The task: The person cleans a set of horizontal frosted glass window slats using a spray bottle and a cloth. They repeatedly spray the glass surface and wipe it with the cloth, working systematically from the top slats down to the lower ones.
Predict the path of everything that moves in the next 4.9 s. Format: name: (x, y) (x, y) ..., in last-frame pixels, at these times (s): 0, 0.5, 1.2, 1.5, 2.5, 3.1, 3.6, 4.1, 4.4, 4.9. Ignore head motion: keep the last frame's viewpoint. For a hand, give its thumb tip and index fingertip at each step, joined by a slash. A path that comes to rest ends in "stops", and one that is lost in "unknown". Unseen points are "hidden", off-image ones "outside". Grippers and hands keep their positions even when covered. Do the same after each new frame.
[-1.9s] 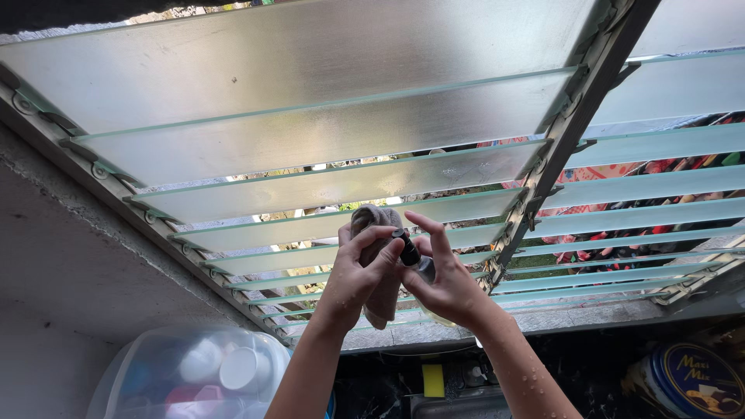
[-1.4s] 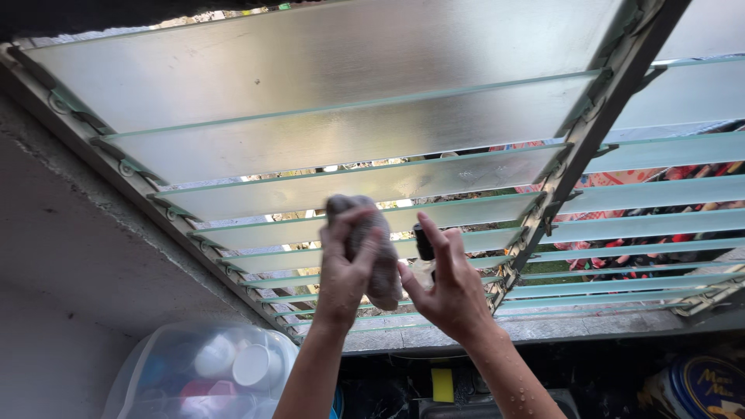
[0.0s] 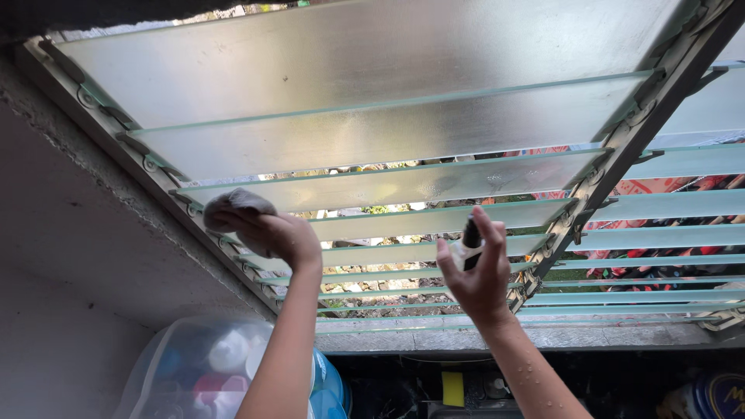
gray cloth: (240, 218) (392, 202) (331, 203) (448, 204) (513, 174) (516, 175) (507, 188) (498, 188) (456, 190) (487, 184)
small clear spray bottle with black nozzle: (468, 251) (525, 252) (574, 259) (595, 255) (606, 227) (585, 229) (579, 231) (579, 240) stops
left hand: (275, 215)/(231, 206) (431, 217)/(392, 189) (366, 207)/(329, 190) (472, 228)/(462, 188) (538, 193)/(582, 163) (547, 203)/(581, 172) (540, 223)/(563, 198) (530, 229)/(529, 217) (497, 223)/(509, 211) (534, 223)/(545, 213)
right hand: (441, 242)/(475, 210) (494, 245)/(550, 212) (540, 253)/(599, 222) (561, 248)/(624, 217) (576, 215)/(645, 190) (559, 218)/(620, 189) (555, 226)/(616, 192) (551, 229)/(608, 196) stops

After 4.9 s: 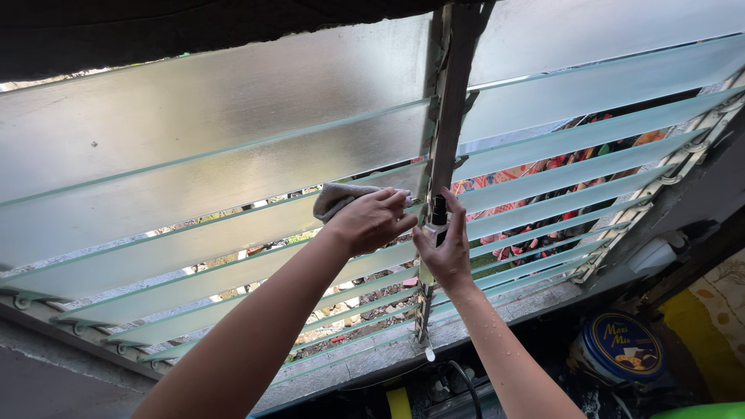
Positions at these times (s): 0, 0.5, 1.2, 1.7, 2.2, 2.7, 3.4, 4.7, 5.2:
gray cloth: (353, 203) (261, 247) (113, 304) (35, 319) outside outside (131, 254) (339, 168) (204, 207)
small clear spray bottle with black nozzle: (433, 234) (434, 232) (350, 253) (284, 267) (79, 320) (130, 289) (326, 220) (424, 205) (415, 207)
left hand: (400, 228)/(406, 217) (290, 258)/(310, 236) (150, 304)/(166, 278) (63, 332)/(34, 299) outside outside (134, 254)/(82, 235) (368, 175)/(388, 156) (235, 216)/(255, 194)
right hand: (414, 230)/(444, 190) (415, 232)/(445, 192) (331, 250)/(351, 211) (262, 270)/(276, 224) (58, 315)/(15, 271) (104, 284)/(84, 245) (304, 208)/(326, 175) (403, 195)/(437, 161) (398, 196)/(431, 161)

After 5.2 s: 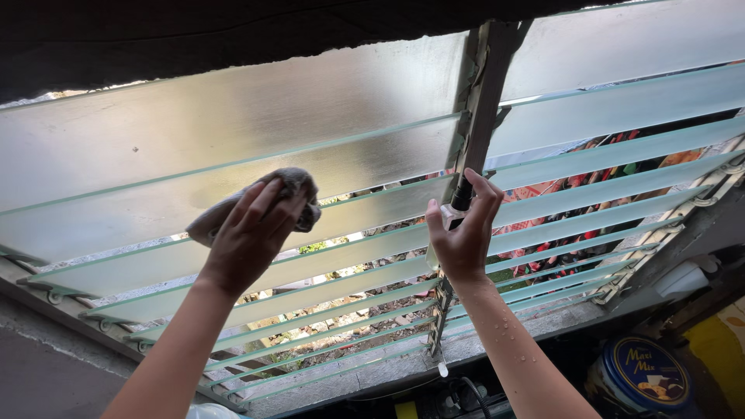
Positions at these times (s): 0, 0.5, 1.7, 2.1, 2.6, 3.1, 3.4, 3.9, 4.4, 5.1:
gray cloth: (256, 208) (265, 214) (121, 267) (75, 264) (40, 272) (29, 268) (69, 260) (166, 250) (282, 221) (77, 256)
small clear spray bottle with black nozzle: (453, 215) (431, 210) (391, 219) (385, 223) (232, 269) (208, 272) (218, 267) (297, 237) (378, 228) (382, 228)
left hand: (282, 218)/(302, 198) (300, 214)/(310, 188) (161, 261)/(155, 244) (95, 276)/(84, 255) (83, 266)/(29, 263) (57, 262)/(6, 260) (95, 253)/(68, 248) (199, 242)/(177, 225) (314, 219)/(301, 199) (107, 257)/(83, 247)
right hand: (435, 204)/(470, 171) (412, 200)/(439, 168) (373, 214)/(393, 183) (367, 217)/(386, 187) (218, 271)/(206, 237) (200, 273)/(173, 239) (205, 270)/(189, 234) (281, 228)/(287, 197) (362, 222)/(375, 190) (368, 226)/(376, 192)

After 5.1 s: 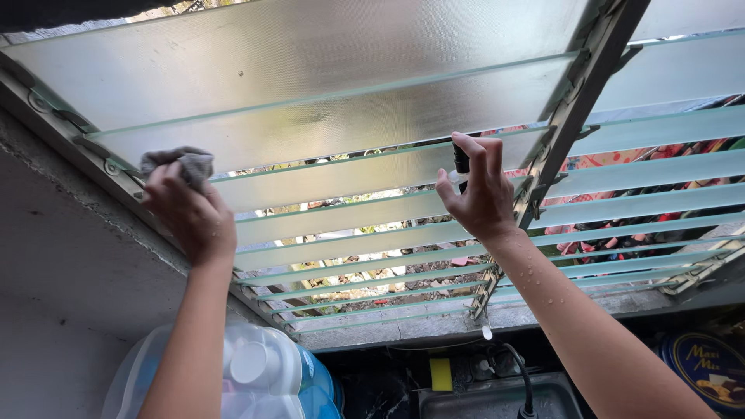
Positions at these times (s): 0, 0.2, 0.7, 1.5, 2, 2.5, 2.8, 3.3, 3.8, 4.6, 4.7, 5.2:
gray cloth: (177, 172) (145, 170) (205, 176) (346, 160) (149, 180) (314, 168) (383, 149) (420, 137) (482, 118) (406, 134) (383, 138) (285, 160)
small clear spray bottle with black nozzle: (460, 177) (459, 176) (460, 176) (460, 183) (459, 184) (456, 184) (455, 183) (482, 190) (531, 177) (524, 175) (519, 174) (499, 174)
left hand: (200, 177)/(182, 165) (162, 171)/(133, 162) (237, 172)/(195, 145) (359, 172)/(378, 139) (185, 192)/(143, 157) (337, 180)/(333, 143) (408, 163)/(425, 127) (452, 155)/(475, 118) (514, 143)/(540, 115) (433, 148)/(458, 121) (412, 150)/(437, 123) (318, 174)/(316, 137)
right hand: (443, 175)/(459, 138) (442, 174)/(459, 136) (444, 174)/(463, 136) (445, 183)/(457, 146) (442, 183)/(455, 148) (441, 182)/(454, 148) (441, 184)/(453, 147) (462, 184)/(485, 147) (504, 170)/(547, 139) (502, 167)/(535, 138) (498, 166)/(529, 136) (471, 179)/(515, 132)

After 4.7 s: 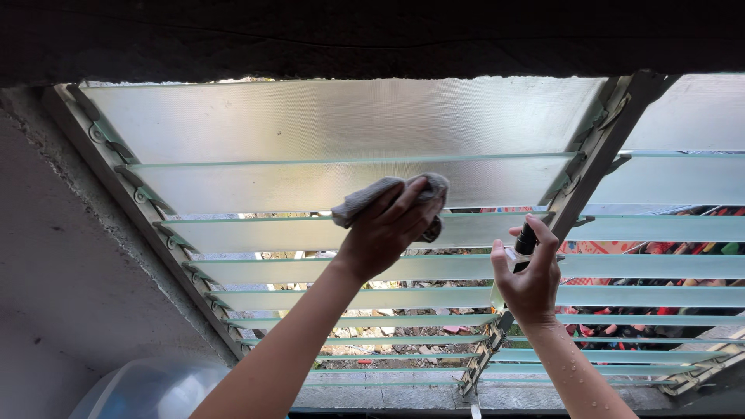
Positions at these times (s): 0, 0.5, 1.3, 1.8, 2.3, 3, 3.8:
gray cloth: (390, 204) (293, 211) (476, 195) (445, 195) (311, 204) (156, 194) (161, 208)
small clear spray bottle with black nozzle: (518, 256) (498, 254) (532, 252) (550, 243) (513, 239) (411, 246) (378, 251)
left hand: (416, 218)/(443, 197) (322, 228)/(326, 194) (514, 225)/(536, 195) (476, 218)/(501, 191) (335, 219)/(350, 188) (177, 198)/(122, 182) (155, 209)/(135, 188)
right hand: (498, 245)/(529, 221) (470, 254)/(516, 217) (505, 247)/(556, 213) (530, 230)/(590, 191) (492, 229)/(539, 186) (390, 241)/(415, 196) (354, 249)/(378, 202)

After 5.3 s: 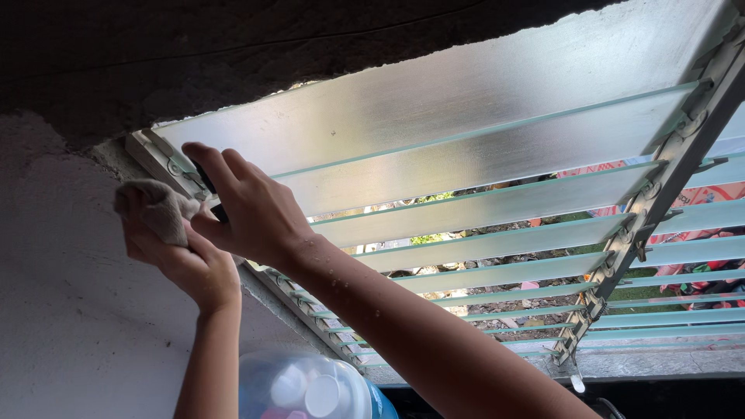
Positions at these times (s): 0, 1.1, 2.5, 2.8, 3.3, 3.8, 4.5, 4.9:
gray cloth: (160, 211) (158, 172) (381, 143) (451, 125) (558, 101) (388, 125) (551, 95) (488, 99)
small clear spray bottle with black nozzle: (216, 204) (258, 213) (553, 167) (622, 147) (697, 126) (670, 126) (688, 123) (685, 130)
left hand: (184, 220)/(137, 202) (188, 177)/(150, 157) (418, 142)/(391, 106) (495, 134)/(481, 85) (628, 103)/(658, 59) (416, 128)/(423, 81) (641, 87)/(654, 31) (537, 93)/(569, 53)
right hand: (193, 219)/(193, 152) (245, 226)/(233, 161) (524, 146)/(579, 95) (592, 127)/(667, 71) (672, 100)/outside (634, 103)/(728, 36) (655, 95)/outside (663, 99)/outside

